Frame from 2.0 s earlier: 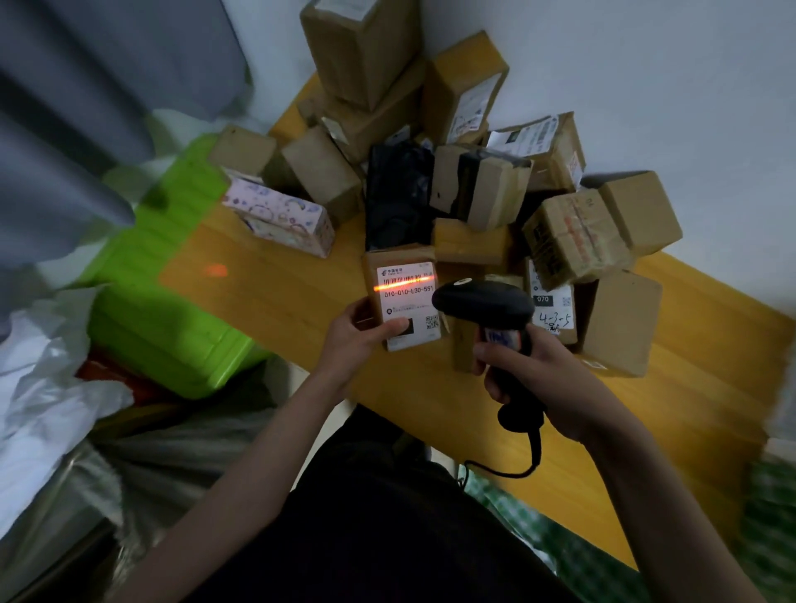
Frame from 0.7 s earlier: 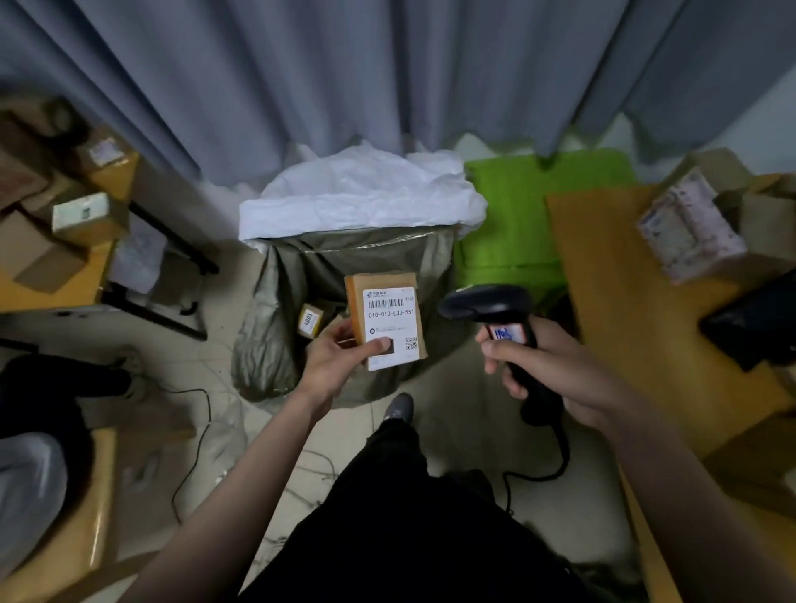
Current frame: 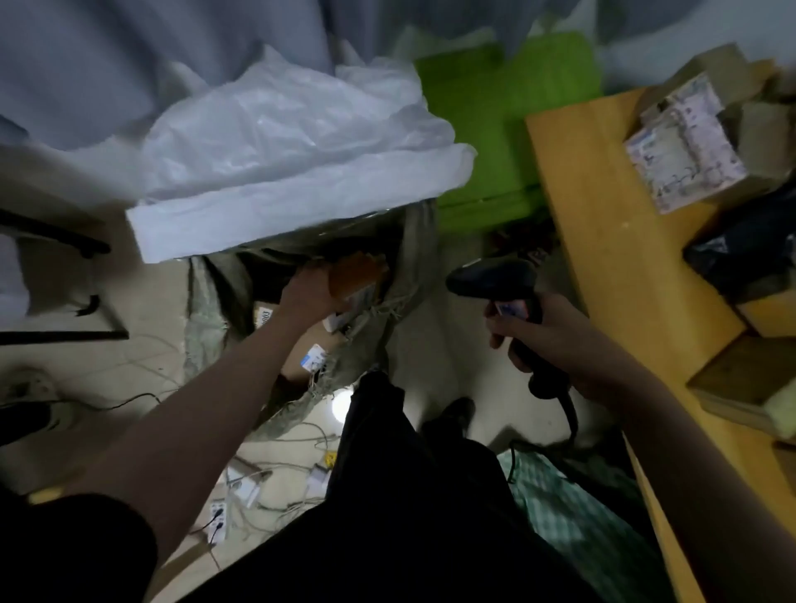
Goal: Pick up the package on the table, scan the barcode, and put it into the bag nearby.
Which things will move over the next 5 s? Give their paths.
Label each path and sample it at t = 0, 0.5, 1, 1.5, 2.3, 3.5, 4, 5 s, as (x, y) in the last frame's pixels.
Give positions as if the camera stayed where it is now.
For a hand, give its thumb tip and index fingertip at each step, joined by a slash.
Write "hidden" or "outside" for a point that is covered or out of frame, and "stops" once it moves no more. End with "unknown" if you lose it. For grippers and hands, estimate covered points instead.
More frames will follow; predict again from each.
black barcode scanner: (505, 296) (550, 285) outside outside outside outside outside (725, 457)
small cardboard box with orange tape: (354, 283) (343, 303) stops
flat tape-wrapped cardboard box: outside outside outside outside (782, 361) outside outside (520, 375)
left hand: (353, 309)/(332, 269) (389, 266)/(370, 249) (676, 329)/(654, 287) outside (781, 389)/(764, 326) outside outside (508, 423)/(486, 397)
right hand: (492, 320)/(490, 320) (528, 310)/(531, 311) outside outside outside outside outside (703, 484)/(697, 486)

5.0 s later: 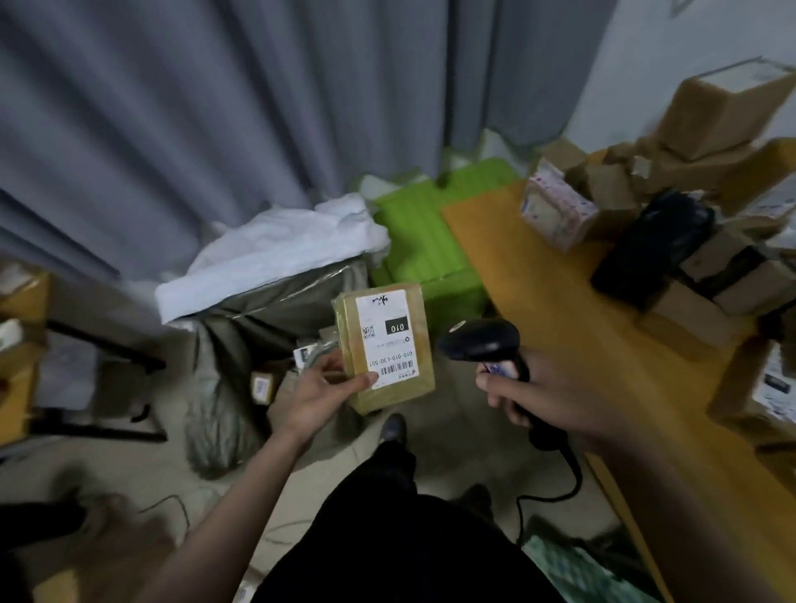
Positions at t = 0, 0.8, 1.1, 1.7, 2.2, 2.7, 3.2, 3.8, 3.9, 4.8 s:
black barcode scanner: (491, 353) (343, 294) (354, 301) (387, 291) (592, 315) (708, 282) (709, 250) (685, 249) (681, 249) (658, 230)
flat tape-wrapped cardboard box: (384, 346) (260, 338) (273, 338) hidden hidden hidden hidden hidden hidden hidden
pink patterned box: (557, 206) (557, 206) (557, 206) (557, 206) (557, 206) (557, 206) (561, 211) (561, 251) (558, 251) (593, 221)
left hand: (374, 379)/(360, 364) (259, 365)/(245, 329) (265, 369)/(262, 335) (282, 330)/(275, 316) (447, 296)/(437, 271) (542, 239)/(541, 212) (549, 194)/(578, 181) (553, 239)/(560, 221) (542, 242)/(548, 221) (567, 229)/(568, 227)
right hand: (480, 376)/(483, 382) (337, 313)/(338, 313) (346, 317)/(351, 319) (381, 310)/(384, 311) (572, 337)/(573, 340) (678, 299)/(678, 302) (681, 259)/(683, 263) (659, 256)/(662, 259) (655, 254)/(657, 258) (636, 239)/(637, 248)

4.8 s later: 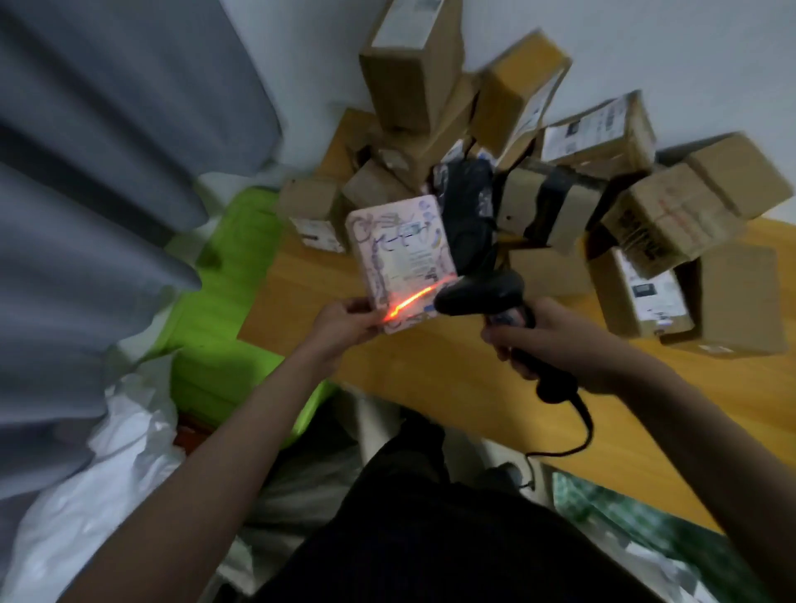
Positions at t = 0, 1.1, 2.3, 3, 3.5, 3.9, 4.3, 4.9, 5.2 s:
black barcode scanner: (493, 303) (466, 462) outside (364, 529) (506, 354) (490, 248) (481, 228) (461, 217) (457, 250)
pink patterned box: (402, 261) (327, 435) outside hidden hidden hidden hidden hidden hidden
small brown box with handwritten label: (316, 213) (316, 213) (316, 213) (316, 213) (316, 213) (316, 213) (326, 215) (356, 239) (388, 237)
left hand: (392, 314)/(390, 307) (352, 524)/(343, 509) outside (237, 588)/(225, 573) (341, 392)/(317, 354) (310, 256)/(304, 217) (311, 228)/(324, 181) (325, 211)/(321, 215) (362, 199)/(361, 215)
right hand: (484, 336)/(490, 338) (468, 502)/(480, 504) outside (373, 564)/(373, 564) (499, 391)/(499, 389) (486, 283)/(488, 277) (473, 254)/(475, 248) (454, 251)/(459, 241) (457, 287)/(467, 272)

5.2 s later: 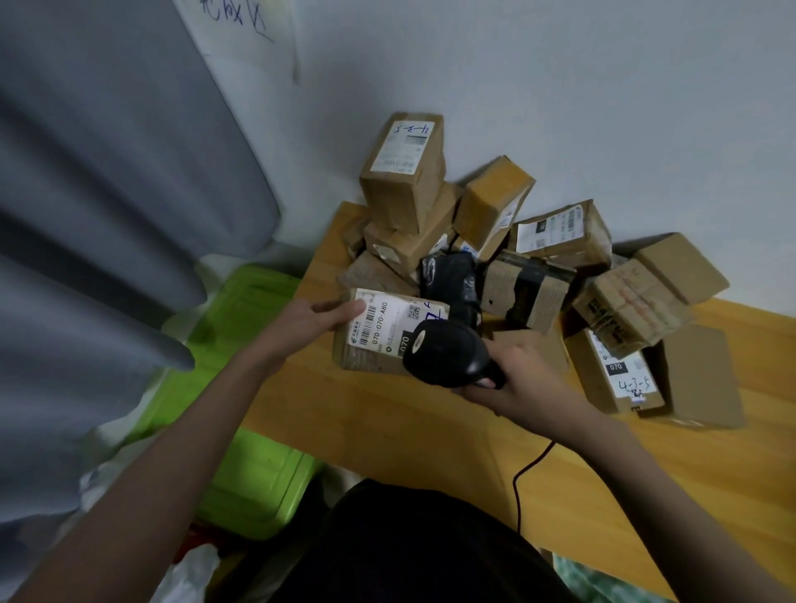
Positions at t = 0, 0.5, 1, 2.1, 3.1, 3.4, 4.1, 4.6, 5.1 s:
black barcode scanner: (450, 357) (474, 376) (484, 441) outside outside outside outside (513, 458) (627, 403)
small brown box with handwritten label: (386, 332) (401, 344) (394, 398) outside outside outside hidden hidden hidden
left hand: (365, 305)/(362, 314) (382, 316)/(375, 321) (370, 383)/(364, 375) outside outside outside outside (411, 546)/(385, 514) (512, 410)/(495, 375)
right hand: (451, 388)/(461, 379) (483, 401)/(480, 390) (498, 472)/(492, 461) outside outside outside outside (522, 485)/(526, 489) (625, 433)/(630, 433)

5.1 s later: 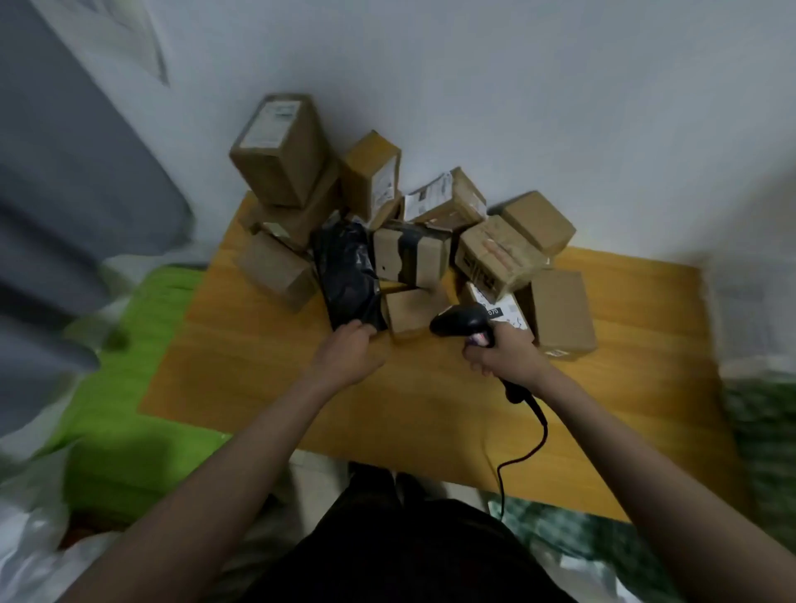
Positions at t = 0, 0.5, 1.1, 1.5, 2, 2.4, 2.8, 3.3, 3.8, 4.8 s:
black barcode scanner: (469, 327) (492, 336) (501, 363) (497, 364) (493, 366) (511, 346) (505, 317) (501, 317) (499, 344) outside
small yellow-sided cardboard box: (414, 311) (422, 312) (415, 377) (413, 370) (393, 350) (384, 329) (397, 292) (387, 265) (360, 290) outside
left hand: (386, 351)/(374, 325) (409, 337)/(399, 287) (407, 380)/(394, 338) (418, 392)/(402, 340) (392, 380)/(368, 332) (380, 338)/(356, 330) (387, 312)/(382, 306) (380, 297)/(370, 287) (360, 333)/(354, 325) outside
right hand: (469, 352)/(473, 352) (486, 361)/(489, 361) (493, 386)/(494, 387) (490, 386)/(491, 388) (484, 387)/(486, 389) (497, 362)/(499, 364) (489, 341)/(491, 341) (483, 344)/(490, 344) (490, 378)/(491, 379) outside

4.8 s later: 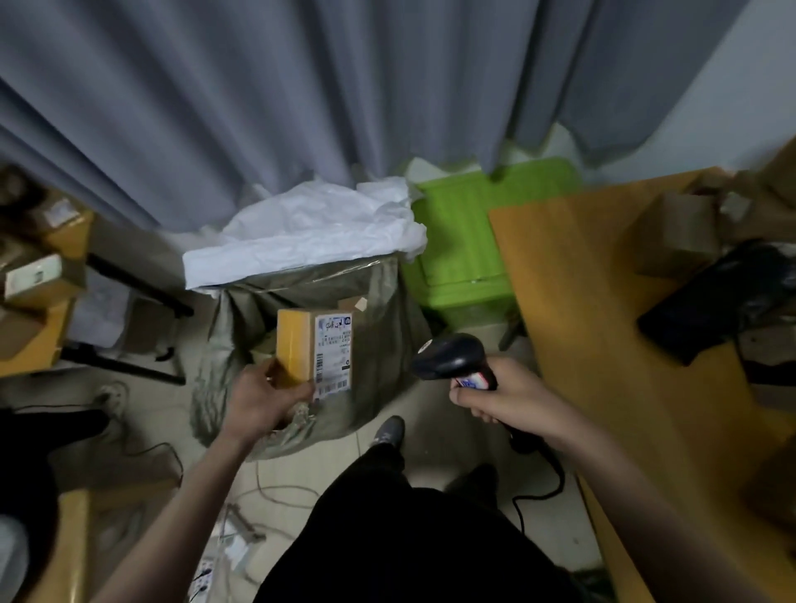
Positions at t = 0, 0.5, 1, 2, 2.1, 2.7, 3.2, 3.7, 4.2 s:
black barcode scanner: (458, 366) (404, 325) (417, 314) outside outside outside outside outside outside
small yellow-sided cardboard box: (315, 352) (301, 309) (331, 296) hidden hidden hidden hidden hidden hidden
black plastic mailer package: (715, 302) (715, 302) (715, 302) (715, 302) (715, 302) (712, 303) (679, 313) (620, 343) (611, 355)
left hand: (319, 387)/(292, 378) (293, 339)/(274, 302) (324, 300)/(333, 284) (658, 373)/(667, 339) (671, 368)/(680, 334) (700, 299)/(692, 286) (696, 303)/(689, 300) (627, 329)/(635, 314) (623, 334)/(635, 306)
right hand: (452, 394)/(456, 392) (398, 350)/(404, 348) (407, 338)/(412, 338) outside outside outside outside (789, 393)/(795, 399) (785, 404)/(788, 411)

